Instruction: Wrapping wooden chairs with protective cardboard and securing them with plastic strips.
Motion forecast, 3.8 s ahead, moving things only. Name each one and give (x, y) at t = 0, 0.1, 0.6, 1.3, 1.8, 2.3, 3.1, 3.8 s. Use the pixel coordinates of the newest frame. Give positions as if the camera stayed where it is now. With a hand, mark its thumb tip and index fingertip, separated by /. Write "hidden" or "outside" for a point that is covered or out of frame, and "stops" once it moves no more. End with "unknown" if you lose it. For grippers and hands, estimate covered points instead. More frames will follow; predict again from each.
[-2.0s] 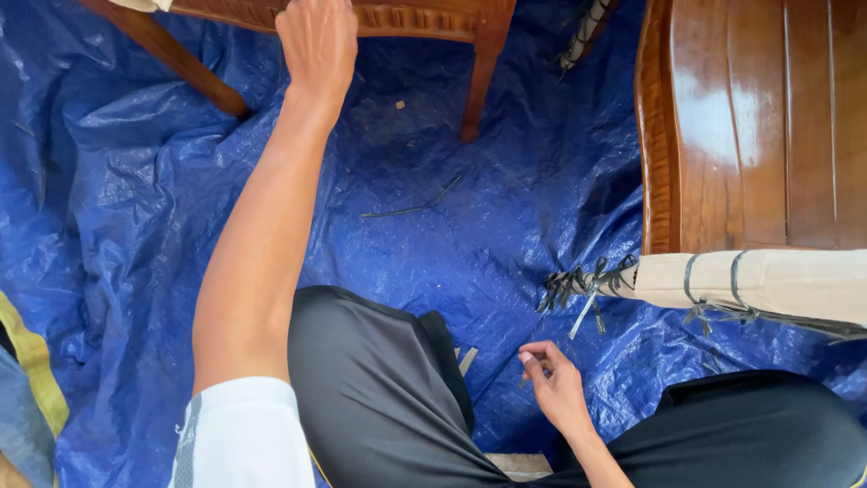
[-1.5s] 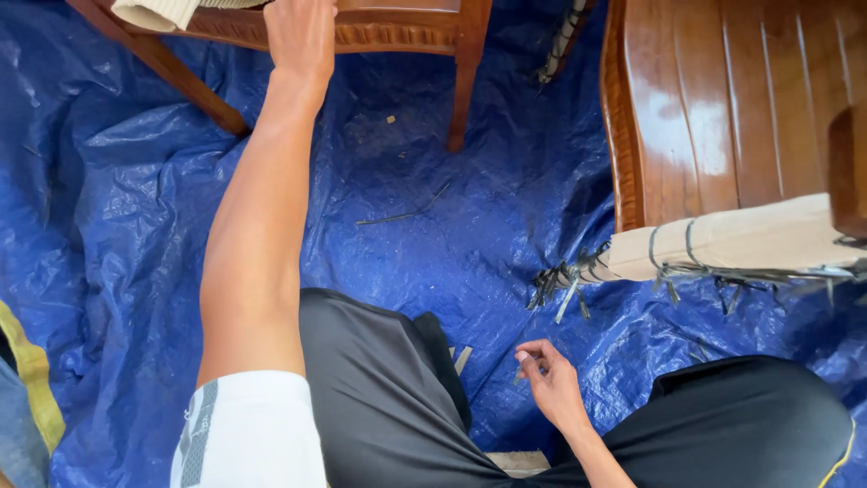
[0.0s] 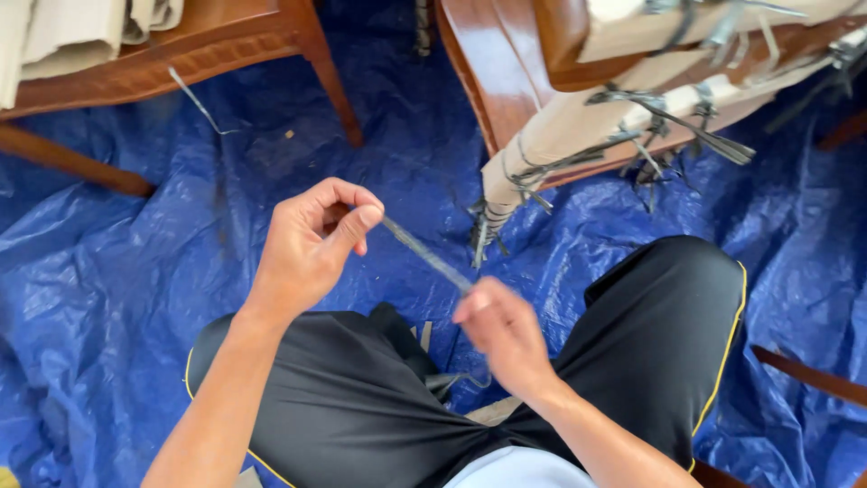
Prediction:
long grey plastic strip: (427, 253) (549, 257) (663, 173) (634, 147) (502, 103) (551, 155) (563, 170) (562, 159)
left hand: (378, 214)/(379, 216) (391, 194)/(393, 193) (529, 80)/(542, 88) (540, 75)/(539, 59) (516, 93)/(523, 103) (531, 151)/(533, 137) (569, 180)/(565, 169) (554, 146)/(549, 137)
right hand: (478, 296)/(464, 319) (559, 274)/(539, 290) (653, 193)/(633, 180) (635, 118)/(638, 99) (601, 182)/(575, 152) (588, 156)/(593, 135) (568, 176)/(550, 146) (574, 157)/(580, 147)

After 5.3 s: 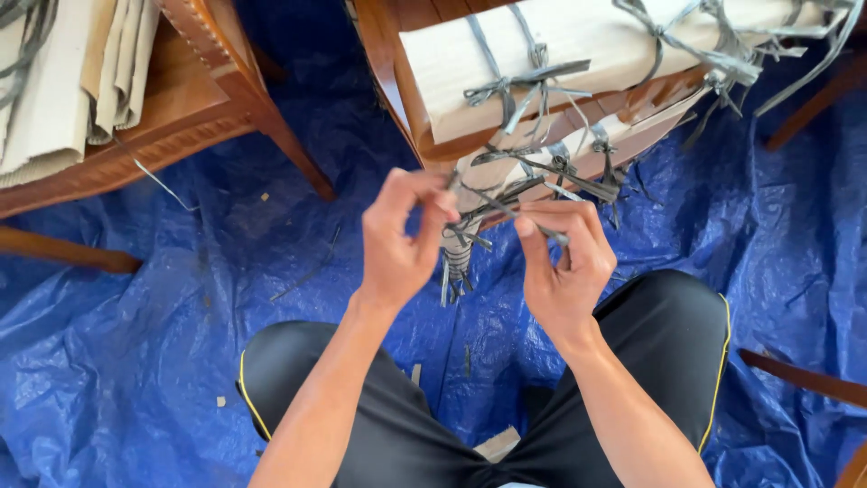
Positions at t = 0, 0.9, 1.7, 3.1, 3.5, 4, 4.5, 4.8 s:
long grey plastic strip: (485, 206) (463, 210) (449, 201) (457, 194) (453, 196) (445, 193) (431, 203) (401, 193)
left hand: (437, 184)/(434, 182) (444, 206)/(442, 209) (434, 194)/(448, 184) (455, 203)/(454, 196) (450, 202)/(465, 187) (442, 186)/(441, 181) (445, 196)/(435, 173) (437, 203)/(407, 178)
right hand: (523, 216)/(529, 218) (496, 211)/(485, 205) (473, 215)/(470, 207) (465, 203)/(485, 201) (465, 203)/(483, 201) (475, 209)/(487, 208) (505, 249)/(512, 238) (499, 311)/(504, 300)

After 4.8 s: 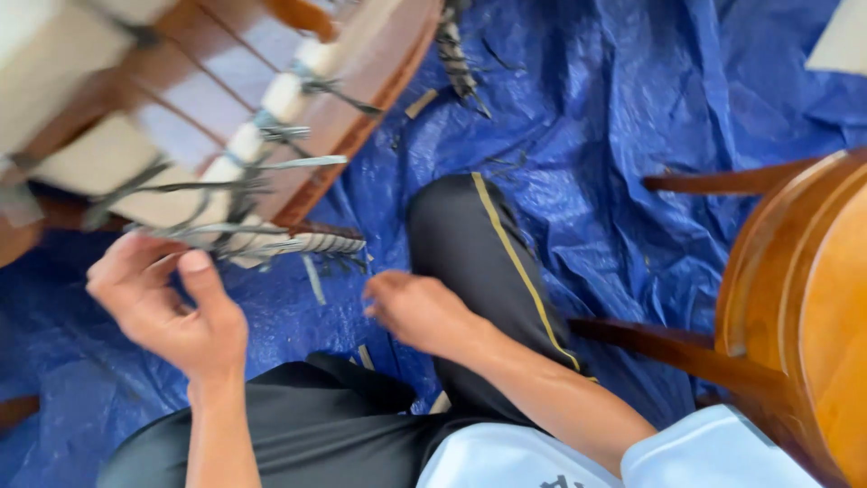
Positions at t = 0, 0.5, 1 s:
left hand: (200, 258)/(152, 242) (235, 263)/(197, 256) (233, 266)/(196, 264)
right hand: (373, 311)/(374, 298) (348, 355)/(349, 338) (335, 367)/(337, 353)

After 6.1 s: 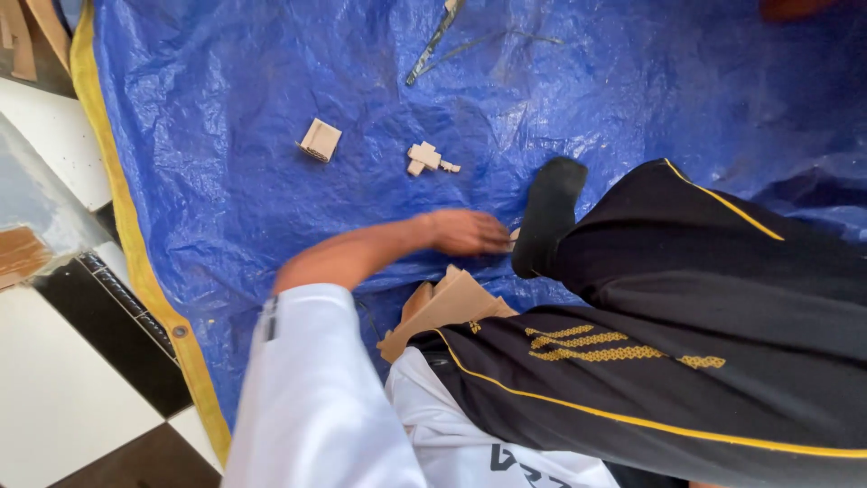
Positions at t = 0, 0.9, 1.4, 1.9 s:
folded square cardboard scrap: (320, 140) (320, 140) (320, 140) (293, 179)
notched cardboard scrap: (425, 159) (425, 159) (425, 159) (290, 128)
narrow cardboard strip: (515, 237) (387, 102) (383, 116) (362, 178)
dark plastic strip offcut: (431, 47) (431, 47) (444, 52) (303, 90)
left hand: (480, 246)/(502, 243) (396, 158)/(406, 142) (484, 102)/(474, 61) (355, 134)/(340, 100)

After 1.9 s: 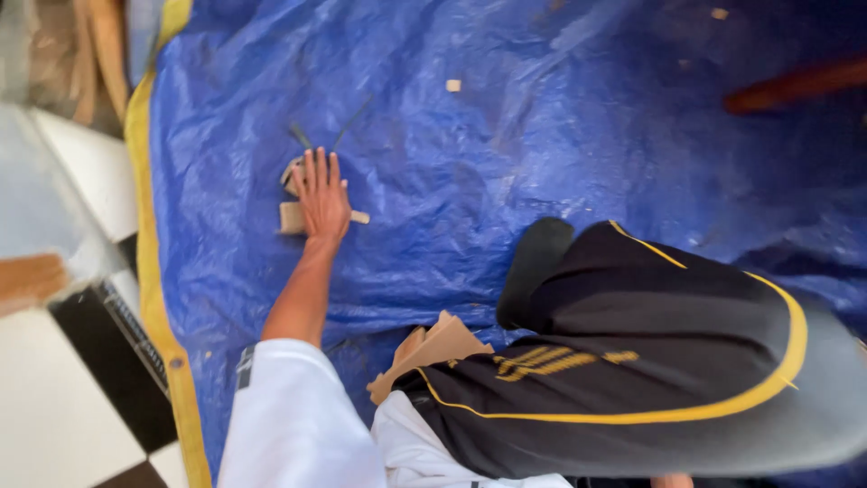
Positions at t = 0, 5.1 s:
right hand: (807, 478)/(784, 447) (850, 452)/outside

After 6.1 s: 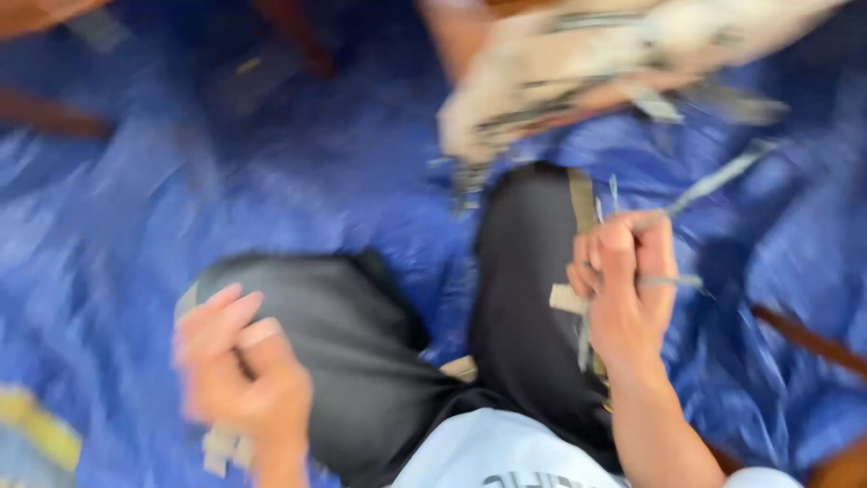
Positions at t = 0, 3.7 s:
left hand: (247, 325)/(252, 313) (557, 242)/(560, 233)

